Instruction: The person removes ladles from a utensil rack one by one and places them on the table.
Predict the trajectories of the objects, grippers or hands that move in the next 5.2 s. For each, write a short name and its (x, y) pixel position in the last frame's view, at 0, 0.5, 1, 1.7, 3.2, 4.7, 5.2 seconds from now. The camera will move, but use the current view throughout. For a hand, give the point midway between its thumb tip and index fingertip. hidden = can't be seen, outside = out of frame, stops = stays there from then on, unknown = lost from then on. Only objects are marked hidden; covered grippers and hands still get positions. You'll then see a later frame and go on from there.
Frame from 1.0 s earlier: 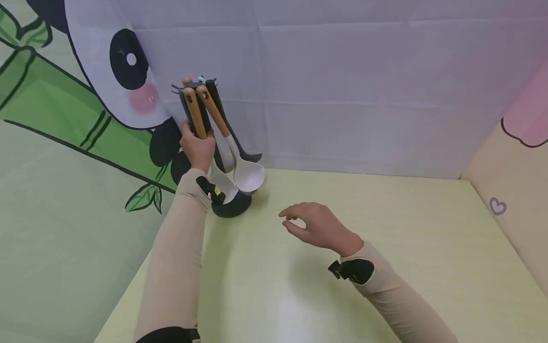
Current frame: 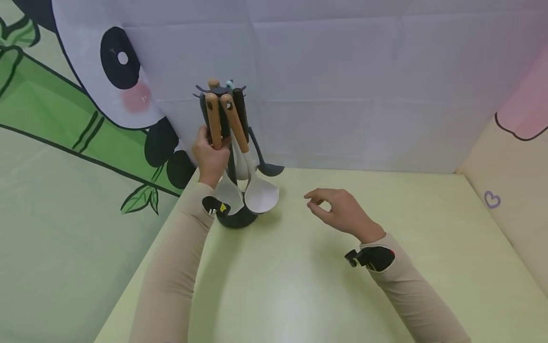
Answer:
dark utensil rack with hanging utensils: (230, 162) (265, 182) (301, 194) (332, 206) (327, 210) stops
white ladle with wooden handle: (247, 157) (286, 180) (318, 198) (354, 213) (349, 221) (394, 224) (414, 222)
steel ladle with black handle: (244, 126) (286, 154) (323, 172) (362, 186) (357, 191) (349, 200) (349, 200)
left hand: (216, 132) (254, 150) (290, 164) (324, 174) (318, 179) stops
right hand: (300, 203) (314, 199) (327, 202) (342, 209) (335, 223) (381, 228) (401, 226)

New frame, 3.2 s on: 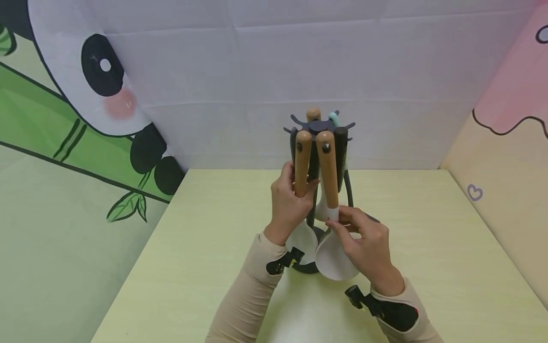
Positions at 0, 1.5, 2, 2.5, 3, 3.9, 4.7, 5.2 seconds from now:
dark utensil rack with hanging utensils: (313, 204) (309, 204) (309, 203) (309, 203) (309, 202) (307, 206) (301, 211) (301, 211)
white ladle with wooden handle: (333, 213) (375, 213) (394, 211) (408, 212) (418, 213) (432, 220) (435, 232) (436, 235)
steel ladle with black handle: (340, 184) (333, 193) (333, 193) (333, 193) (333, 194) (331, 197) (326, 204) (326, 204)
left hand: (303, 174) (301, 174) (302, 174) (301, 174) (301, 174) (299, 177) (295, 183) (294, 183)
right hand: (320, 216) (363, 217) (382, 215) (395, 216) (406, 217) (420, 224) (424, 235) (424, 238)

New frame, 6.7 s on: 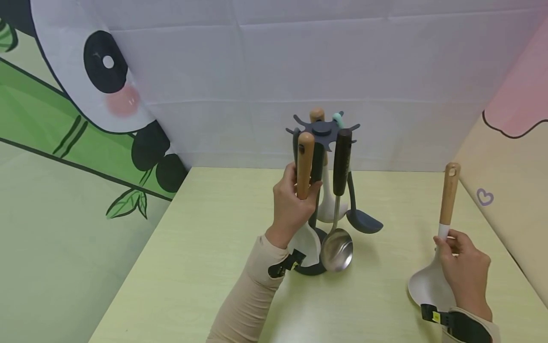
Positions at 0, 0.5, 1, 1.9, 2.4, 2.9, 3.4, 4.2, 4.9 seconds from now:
white ladle with wooden handle: (444, 231) (442, 231) (438, 230) (434, 229) (432, 229) (430, 229) (429, 229) stops
right hand: (433, 235) (431, 235) (428, 233) (424, 232) (422, 232) (420, 232) stops

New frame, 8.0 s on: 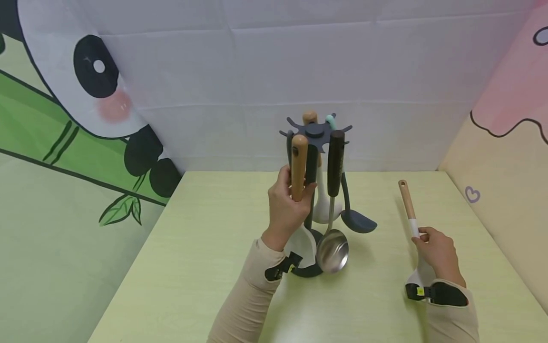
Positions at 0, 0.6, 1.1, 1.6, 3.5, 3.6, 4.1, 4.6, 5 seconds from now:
white ladle with wooden handle: (415, 232) (414, 232) (413, 233) (412, 233) (405, 241) stops
right hand: (408, 234) (407, 235) (407, 237) (407, 237) (408, 241) (408, 240) (409, 232) (407, 216) (401, 198)

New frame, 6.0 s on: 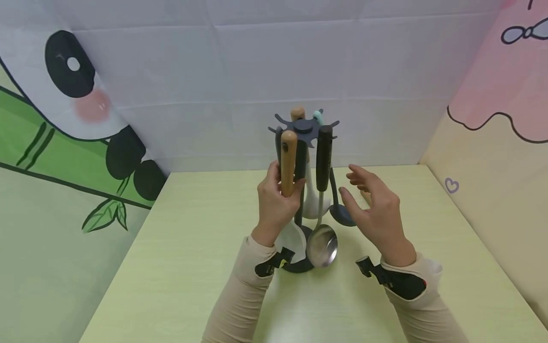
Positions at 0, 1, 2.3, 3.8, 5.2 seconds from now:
dark utensil rack with hanging utensils: (300, 200) (297, 200) (294, 200) (287, 204) (283, 205)
steel ladle with black handle: (322, 192) (316, 193) (314, 194) (307, 207) (332, 213)
left hand: (290, 174) (286, 173) (282, 170) (274, 175) (269, 180)
right hand: (337, 180) (299, 203) (303, 204) (297, 221) (317, 229)

